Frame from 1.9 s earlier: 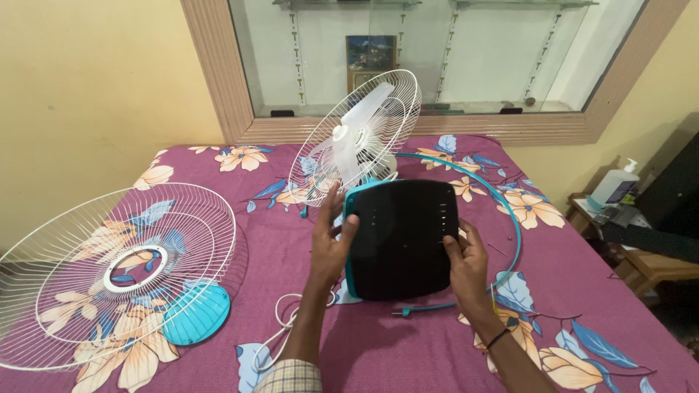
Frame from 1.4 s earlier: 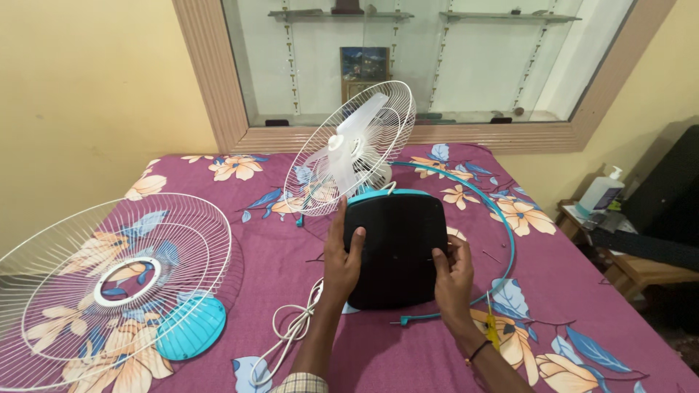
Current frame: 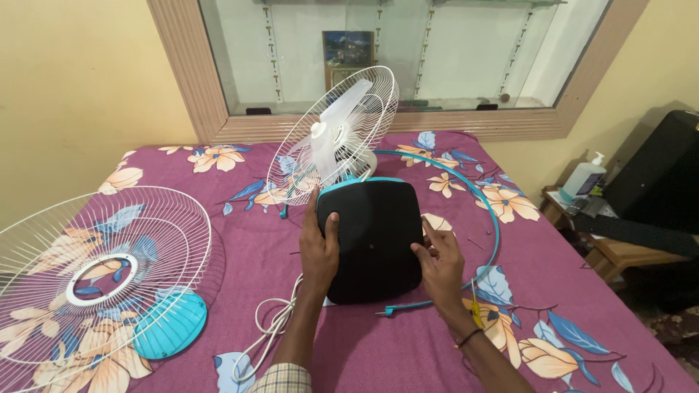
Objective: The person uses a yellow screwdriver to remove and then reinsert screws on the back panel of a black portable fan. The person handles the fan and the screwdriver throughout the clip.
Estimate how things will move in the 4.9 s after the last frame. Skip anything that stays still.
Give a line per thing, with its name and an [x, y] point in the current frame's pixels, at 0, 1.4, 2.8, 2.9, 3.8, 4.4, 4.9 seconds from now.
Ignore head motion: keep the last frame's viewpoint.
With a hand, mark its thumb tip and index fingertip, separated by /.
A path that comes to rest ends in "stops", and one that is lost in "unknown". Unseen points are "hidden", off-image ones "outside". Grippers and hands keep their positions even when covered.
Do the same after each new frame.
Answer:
left hand: [334, 213]/[316, 188] [364, 229]/[318, 188] [361, 227]/[319, 190] [362, 229]/[317, 189] [374, 193]/[365, 181] [372, 192]/[356, 179] [347, 202]/[320, 182]
right hand: [412, 245]/[422, 217] [411, 246]/[420, 225] [411, 244]/[407, 227] [411, 242]/[406, 227] [401, 249]/[402, 232] [402, 245]/[401, 241] [400, 240]/[405, 237]

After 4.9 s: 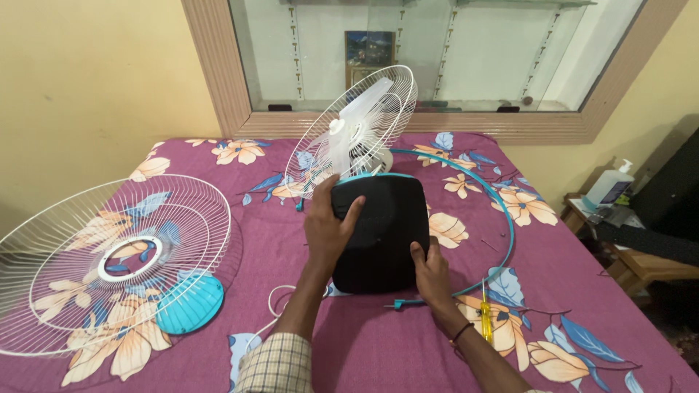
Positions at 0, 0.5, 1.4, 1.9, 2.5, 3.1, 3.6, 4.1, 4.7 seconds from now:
left hand: [361, 198]/[335, 176] [360, 235]/[334, 207] [353, 239]/[334, 232] [358, 242]/[337, 224] [358, 243]/[334, 220] [358, 242]/[332, 220] [354, 239]/[329, 216] [352, 236]/[331, 219] [355, 237]/[327, 207]
right hand: [412, 238]/[418, 236] [416, 232]/[414, 230] [391, 274]/[404, 239] [437, 192]/[423, 183] [420, 186]/[409, 179] [419, 205]/[414, 195] [414, 254]/[425, 230] [408, 250]/[414, 232] [403, 188]/[405, 177]

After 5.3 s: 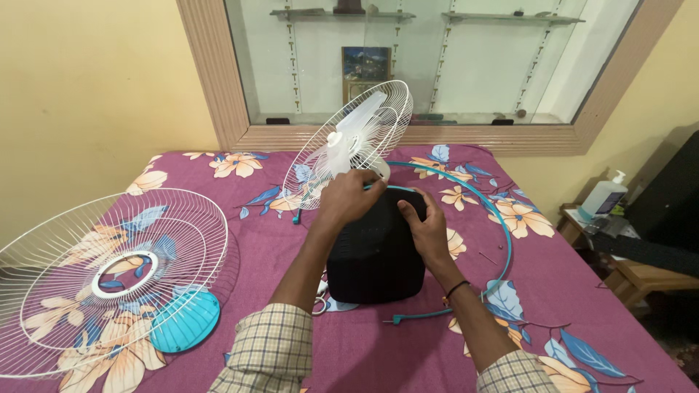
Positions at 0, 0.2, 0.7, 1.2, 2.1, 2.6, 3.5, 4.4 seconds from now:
left hand: [385, 183]/[379, 182] [385, 181]/[380, 181] [372, 167]/[356, 168] [380, 196]/[362, 183] [365, 211]/[335, 193] [357, 248]/[330, 227] [355, 243]/[326, 216] [343, 236]/[318, 217]
right hand: [397, 201]/[406, 188] [397, 200]/[407, 186] [399, 202]/[407, 190] [400, 202]/[406, 193] [408, 250]/[406, 244] [409, 256]/[414, 241] [408, 258]/[420, 238] [399, 255]/[415, 233]

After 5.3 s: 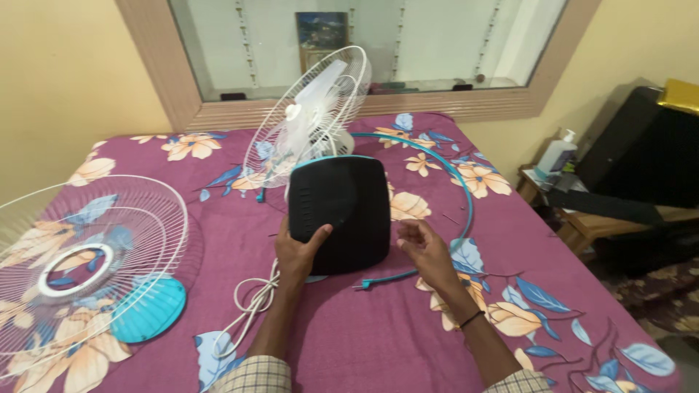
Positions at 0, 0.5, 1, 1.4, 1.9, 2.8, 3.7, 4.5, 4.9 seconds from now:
yellow screwdriver: [449, 283] [449, 283] [449, 283] [449, 283] [449, 283] [472, 272] [473, 280] hidden hidden
small black rubber foot with screw: hidden hidden hidden hidden hidden [436, 281] [424, 258] [413, 250] [415, 255]
left hand: [328, 226]/[309, 211] [322, 226]/[300, 215] [320, 230]/[266, 202] [314, 229]/[264, 203] [323, 233]/[277, 208] [434, 289]/[436, 272] [430, 262]/[428, 249] [414, 257]/[412, 243] [419, 259]/[413, 244]
right hand: [399, 242]/[400, 225] [410, 258]/[405, 248] [471, 253]/[462, 248] [478, 260]/[471, 253] [430, 280]/[442, 254] [461, 277]/[468, 260] [474, 271]/[473, 272] [435, 248]/[435, 244] [425, 258]/[425, 255]

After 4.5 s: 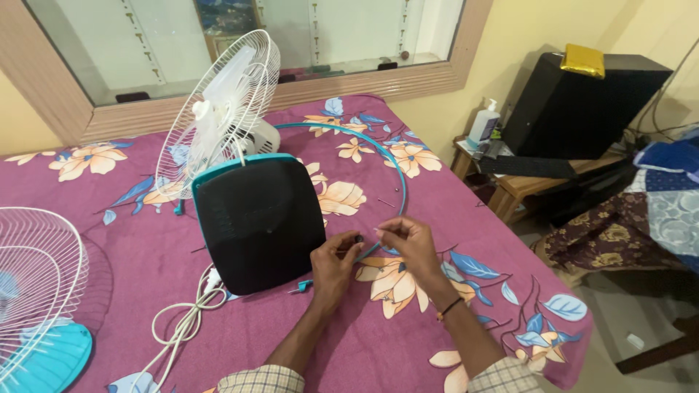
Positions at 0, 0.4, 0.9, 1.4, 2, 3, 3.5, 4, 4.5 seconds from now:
small black rubber foot with screw: [359, 238] [362, 242] [362, 246] [363, 244] [367, 238] [368, 235] [368, 236] [373, 233] [329, 216]
left hand: [361, 245]/[357, 231] [365, 247]/[358, 231] [364, 247]/[362, 233] [363, 244]/[364, 230] [363, 240]/[365, 229] [362, 236]/[367, 227] [362, 233]/[364, 232] [360, 228]/[358, 218] [259, 216]/[190, 183]
right hand: [379, 233]/[379, 228] [371, 243]/[372, 241] [366, 247]/[369, 244] [366, 241]/[365, 236] [370, 234]/[369, 230] [372, 238]/[368, 232] [375, 239]/[368, 233] [377, 235]/[371, 233] [334, 221]/[331, 214]

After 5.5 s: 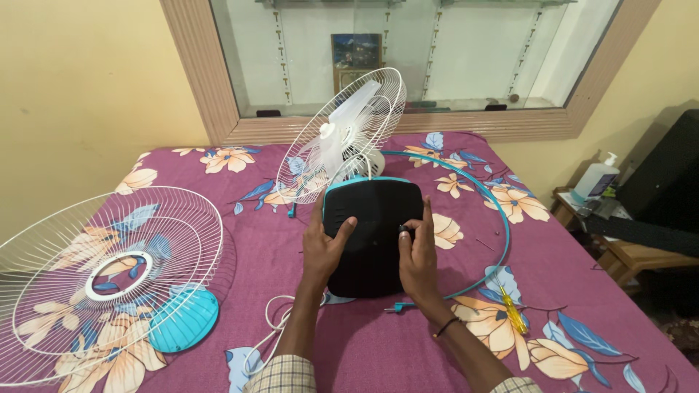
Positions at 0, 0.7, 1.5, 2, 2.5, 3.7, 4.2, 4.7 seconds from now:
small black rubber foot with screw: [403, 228] [405, 225] [400, 218] [351, 198] [347, 196] hidden hidden [342, 195]
left hand: [354, 219]/[324, 187] [365, 221]/[329, 181] [359, 211]/[335, 183] [357, 214]/[337, 181] [352, 214]/[337, 181] [359, 214]/[337, 183] [367, 216]/[344, 178] [369, 213]/[346, 180]
right hand: [403, 232]/[408, 215] [406, 231]/[432, 197] [400, 222]/[401, 218] [352, 205]/[355, 197] [346, 205]/[351, 198] [345, 199]/[358, 181] [342, 201]/[357, 180] [356, 203]/[360, 175]

